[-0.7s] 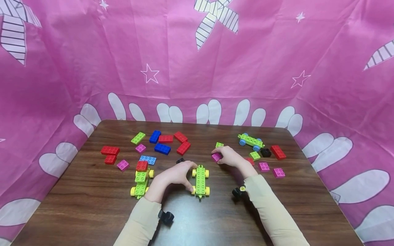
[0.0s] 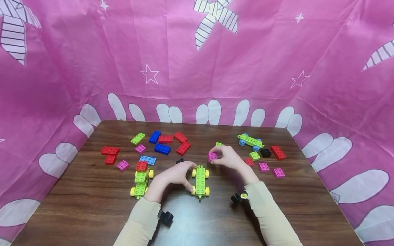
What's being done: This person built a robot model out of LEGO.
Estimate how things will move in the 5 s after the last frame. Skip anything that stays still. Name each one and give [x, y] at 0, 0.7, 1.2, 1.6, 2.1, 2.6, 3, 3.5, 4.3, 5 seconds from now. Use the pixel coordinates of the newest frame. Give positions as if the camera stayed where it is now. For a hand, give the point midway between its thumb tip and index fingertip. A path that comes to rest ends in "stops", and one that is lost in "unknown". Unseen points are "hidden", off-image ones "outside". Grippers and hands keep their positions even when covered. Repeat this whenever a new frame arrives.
small pink square brick: [213, 156] [204, 167] [203, 171] stops
right hand: [214, 159] [205, 171] [204, 175] stops

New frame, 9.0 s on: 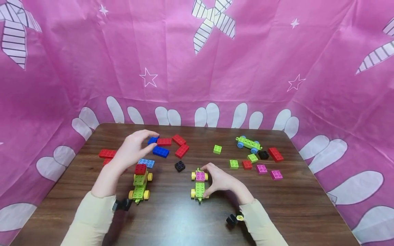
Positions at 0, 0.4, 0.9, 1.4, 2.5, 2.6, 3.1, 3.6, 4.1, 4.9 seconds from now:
lime green rectangular brick: [137, 141] [137, 141] [137, 141] [137, 141] [137, 141] [137, 141] [136, 142] [136, 143] [135, 142] [131, 135]
left hand: [160, 141] [140, 136] [135, 140] [136, 138] [139, 143] [139, 143] [138, 144] [138, 144] [136, 143] [133, 136]

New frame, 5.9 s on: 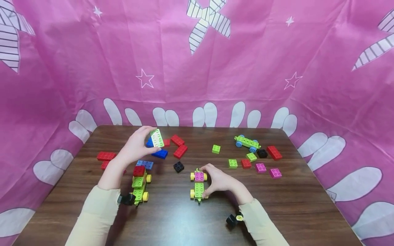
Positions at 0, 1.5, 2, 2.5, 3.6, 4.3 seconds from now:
lime green rectangular brick: [157, 139] [197, 169] [198, 174] [199, 177] stops
left hand: [161, 139] [203, 171] [204, 177] stops

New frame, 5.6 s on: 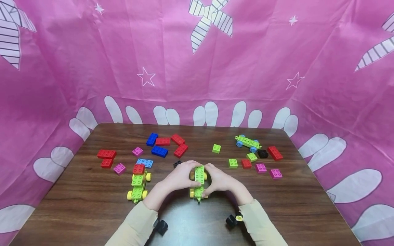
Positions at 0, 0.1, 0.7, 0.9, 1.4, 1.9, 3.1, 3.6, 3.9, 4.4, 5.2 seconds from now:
right hand: [203, 184] [203, 184] [203, 184] [203, 184] [203, 184] [203, 184] [203, 184] [203, 185] [203, 185] [203, 184] [218, 169]

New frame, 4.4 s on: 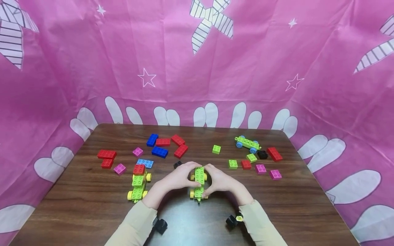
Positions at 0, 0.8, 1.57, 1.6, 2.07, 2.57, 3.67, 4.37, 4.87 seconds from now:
small red square brick: [246, 164] [246, 164] [246, 164] [246, 164] [246, 164] [246, 164] [238, 157] [214, 159] [206, 165]
right hand: [203, 185] [218, 169] [253, 163] [253, 163] [251, 165] [250, 166] [241, 159] [216, 161] [208, 167]

